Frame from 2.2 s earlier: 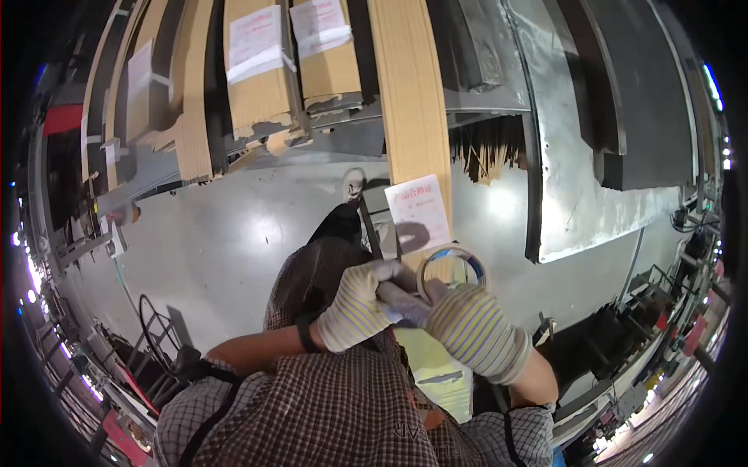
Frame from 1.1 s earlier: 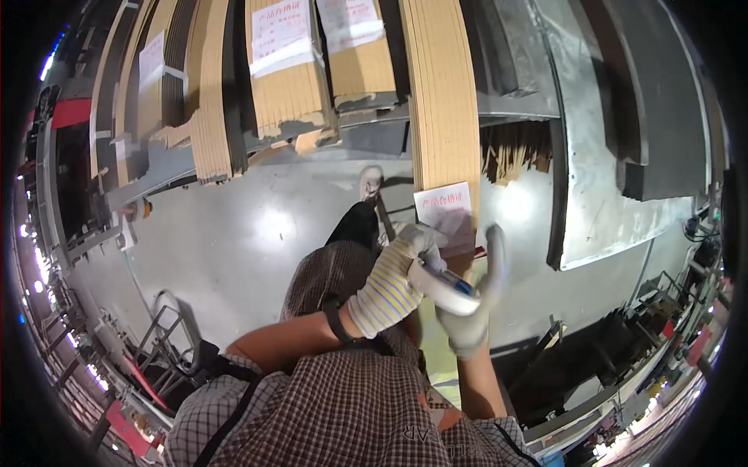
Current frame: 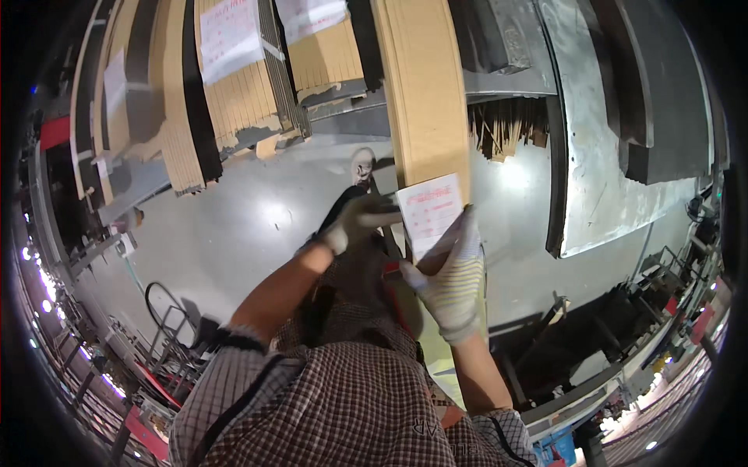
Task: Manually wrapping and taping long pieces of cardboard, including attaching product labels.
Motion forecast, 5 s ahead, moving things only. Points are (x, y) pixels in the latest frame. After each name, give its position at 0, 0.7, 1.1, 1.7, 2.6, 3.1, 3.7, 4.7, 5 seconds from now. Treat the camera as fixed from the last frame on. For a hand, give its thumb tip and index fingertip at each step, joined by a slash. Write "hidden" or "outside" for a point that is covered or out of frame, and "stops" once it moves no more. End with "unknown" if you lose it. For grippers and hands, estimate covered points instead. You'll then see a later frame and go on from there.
wide labelled cardboard strip bundle: (425, 93) (437, 87) (427, 85) (431, 111) (448, 128) (438, 131) (434, 134) (443, 300) (437, 257)
white tape roll with blue core: (376, 215) (495, 218) (495, 175) (479, 160) (499, 216) (352, 237) (499, 208) (486, 214) (433, 301)
left hand: (394, 215)/(405, 203) (445, 261)/(435, 219) (437, 202)/(429, 180) (441, 179)/(423, 157) (414, 204)/(416, 188) (358, 236)/(369, 227) (446, 249)/(436, 205) (439, 238)/(429, 217) (393, 334)/(390, 317)
right hand: (417, 260)/(481, 208) (478, 213)/(481, 211) (460, 187)/(467, 165) (451, 195)/(462, 162) (479, 217)/(481, 199) (416, 246)/(479, 212) (477, 215)/(478, 207) (448, 229)/(467, 202) (421, 343)/(427, 323)

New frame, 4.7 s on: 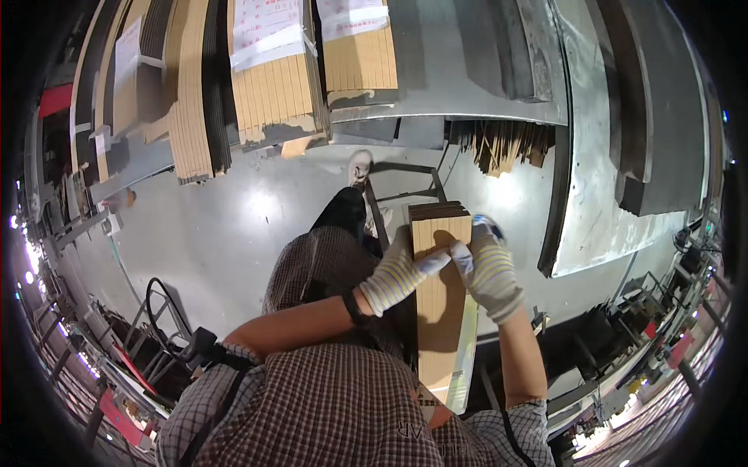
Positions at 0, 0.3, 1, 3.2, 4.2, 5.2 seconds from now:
wide labelled cardboard strip bundle: (442, 309) (441, 268) (441, 268) (352, 384) (321, 358) (437, 388)
white tape roll with blue core: (489, 231) (435, 310) (402, 234) hidden hidden hidden
left hand: (443, 250)/(433, 228) (394, 339)/(392, 323) (418, 241)/(418, 233) (331, 407)/(349, 360) (321, 384)/(332, 371) (419, 390)/(446, 381)
right hand: (452, 242)/(471, 217) (421, 349)/(428, 331) (449, 280)/(499, 252) (384, 382)/(369, 352) (352, 337)/(344, 328) outside

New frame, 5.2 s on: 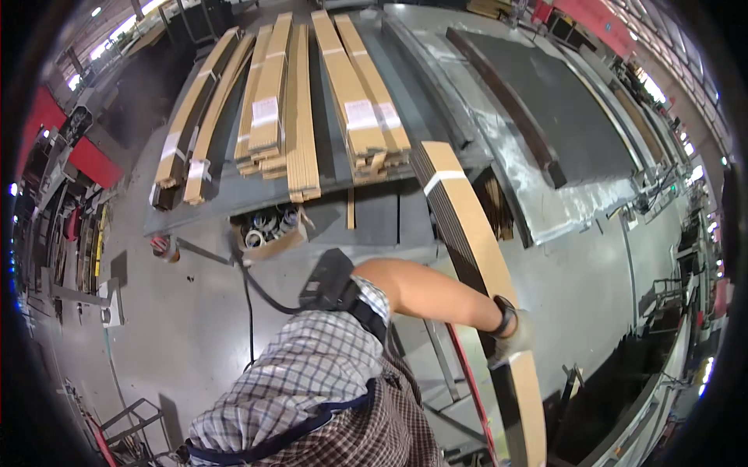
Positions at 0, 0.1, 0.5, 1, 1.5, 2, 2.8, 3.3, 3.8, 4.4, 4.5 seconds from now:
wide labelled cardboard strip bundle: (493, 280) (483, 233) (396, 97) (368, 70) stops
long knife with dark handle: hidden hidden hidden hidden hidden hidden hidden (169, 154) (155, 151) (254, 177) (266, 186)
left hand: (486, 363)/(506, 348) (477, 309)/(497, 300) (390, 73)/(395, 69) (422, 161)/(418, 146) (394, 287)/(406, 270) (380, 278)/(391, 254) (176, 266)/(192, 252) (163, 176)/(163, 179) (158, 164)/(152, 164) (209, 207)/(213, 196) (191, 211)/(195, 192)
right hand: (587, 457)/(595, 445) (573, 434)/(578, 424) (477, 264)/(474, 261) (459, 183)/(461, 175) (451, 153)/(456, 131) (408, 183)/(397, 165) (222, 239)/(214, 234) (183, 230)/(182, 227) (197, 215)/(196, 210) (249, 208)/(253, 216) (261, 218)/(265, 226)

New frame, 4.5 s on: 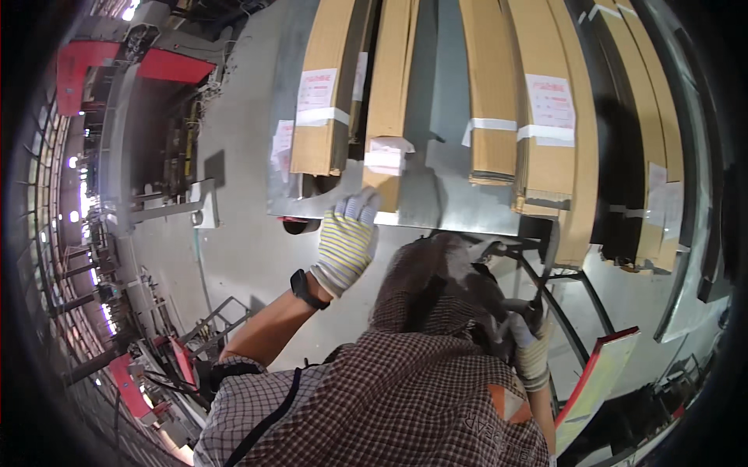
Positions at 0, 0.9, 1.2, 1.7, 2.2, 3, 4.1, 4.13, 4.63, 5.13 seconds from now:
long knife with dark handle: (541, 286) (536, 284) (585, 309) (585, 279) (577, 290) (568, 278) hidden hidden hidden hidden
loose stack of cardboard strips: (581, 105) (581, 105) (581, 105) (577, 212) (576, 203) (574, 206) (578, 166) (578, 166) (576, 179) (569, 201)
left hand: (371, 229)/(379, 199) (357, 214)/(380, 192) (469, 231)/(502, 194) (577, 189)/(591, 148) (570, 177)/(585, 138) (557, 191)/(577, 138) (548, 255)/(546, 236) (544, 250)/(541, 233) (555, 261)/(546, 249) (561, 277)/(550, 258)
right hand: (512, 314)/(505, 304) (510, 311)/(506, 304) (549, 313)/(538, 318) (568, 318)/(583, 296) (557, 332)/(573, 307) (553, 295)/(562, 276) (586, 266)/(589, 254) (583, 264)/(583, 253) (562, 285)/(556, 273) (551, 300)/(547, 282)

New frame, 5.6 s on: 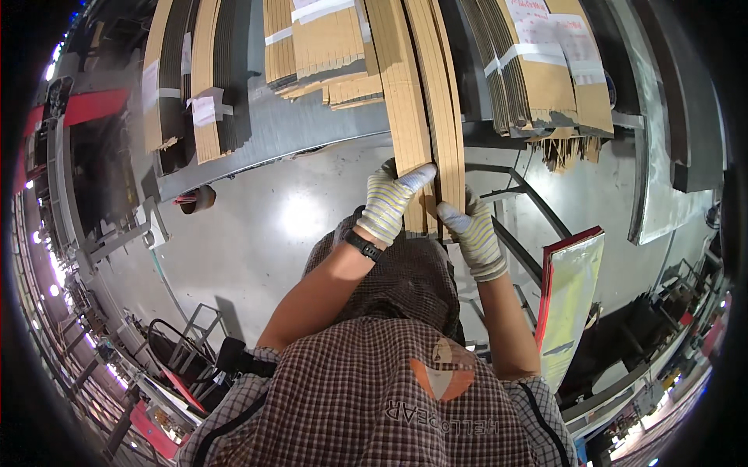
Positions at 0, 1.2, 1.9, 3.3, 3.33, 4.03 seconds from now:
long knife with dark handle: hidden (450, 38) (435, 189) (482, 160) (485, 134) (473, 106)
loose stack of cardboard strips: (418, 82) (407, 42) outside (398, 0) outside (407, 41)
left hand: (431, 167)/(425, 155) (438, 163)/(429, 155) (428, 68)/(430, 24) (417, 89)/(418, 22) (419, 86)/(419, 15) (425, 143)/(428, 140)
right hand: (439, 204)/(439, 187) (450, 75)/(460, 60) (453, 225)/(462, 181) (468, 208)/(482, 186) (474, 182)/(487, 159) (441, 153)/(443, 150)

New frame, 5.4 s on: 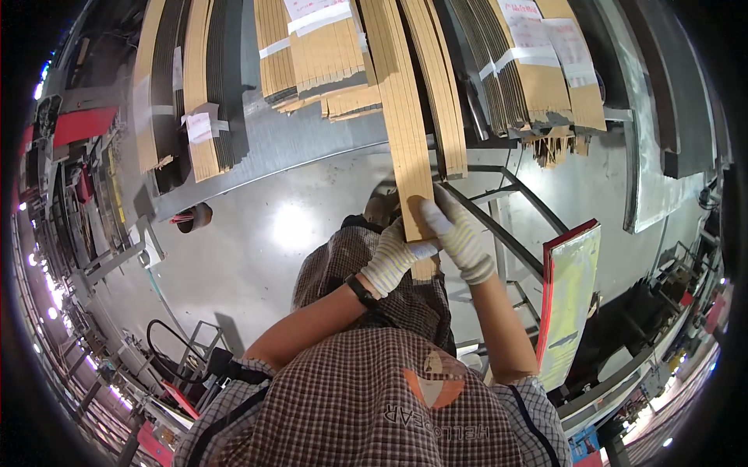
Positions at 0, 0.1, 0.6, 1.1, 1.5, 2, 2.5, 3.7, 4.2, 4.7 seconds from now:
loose stack of cardboard strips: (407, 93) (405, 95) (406, 95) (404, 82) (384, 60) (390, 45) (406, 142) (415, 27) stops
thin bunch of cardboard strips: hidden (421, 130) (437, 184) (488, 288) (570, 372) (597, 305) (581, 175) hidden hidden hidden
narrow labelled cardboard strip bundle: (198, 64) (198, 64) (198, 64) (198, 64) (198, 64) (198, 64) (198, 64) (198, 64) (241, 55) (207, 79)
left hand: (439, 244)/(431, 219) (432, 241)/(423, 215) (434, 218)/(429, 200) (429, 179)/(429, 178) (421, 158)/(417, 151) (402, 139)/(404, 138) (416, 139)/(414, 144) (374, 177)/(348, 150) (287, 229)/(268, 213) (198, 77)/(250, 57)
right hand: (425, 203)/(428, 185) (418, 202)/(423, 182) (426, 330)/(440, 294) (490, 418)/(507, 413) (502, 451)/(511, 450) (580, 335)/(579, 332) (602, 227)/(600, 223) (497, 239)/(493, 225) (271, 191)/(286, 172) (299, 257)/(336, 173)

